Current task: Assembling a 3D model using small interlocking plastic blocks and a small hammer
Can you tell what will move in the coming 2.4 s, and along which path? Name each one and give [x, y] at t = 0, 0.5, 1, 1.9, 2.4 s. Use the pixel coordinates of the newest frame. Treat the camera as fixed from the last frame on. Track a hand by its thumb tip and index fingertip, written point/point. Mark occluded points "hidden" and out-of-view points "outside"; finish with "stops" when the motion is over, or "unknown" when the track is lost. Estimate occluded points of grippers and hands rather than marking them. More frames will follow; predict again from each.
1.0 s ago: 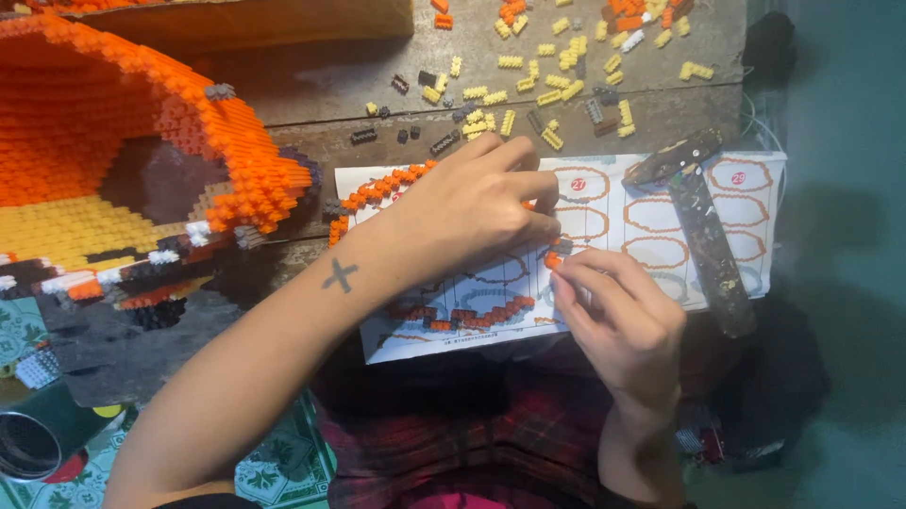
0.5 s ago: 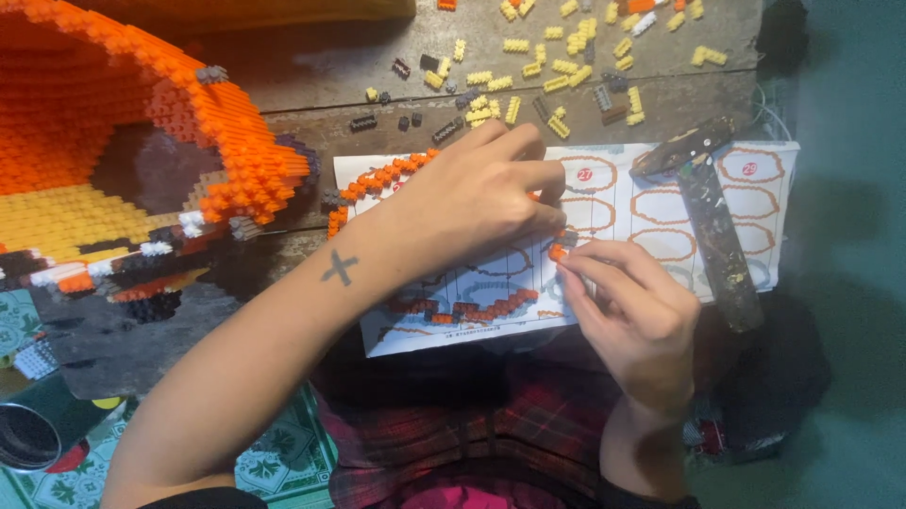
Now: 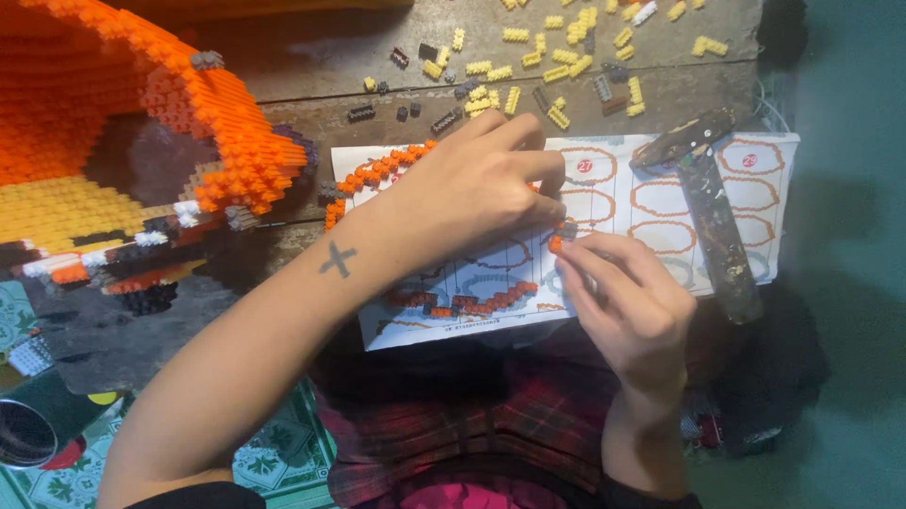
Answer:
orange and grey block ring: [470, 305] [472, 311] [495, 366] stops
left hand: [559, 230]/[534, 220] [547, 212]/[521, 218] [550, 224]/[524, 221] [543, 217]/[521, 227] [543, 217]/[523, 227]
right hand: [564, 255]/[563, 246] [577, 264]/[579, 257] [586, 251]/[586, 245] [582, 237]/[582, 238] [579, 236]/[576, 238]

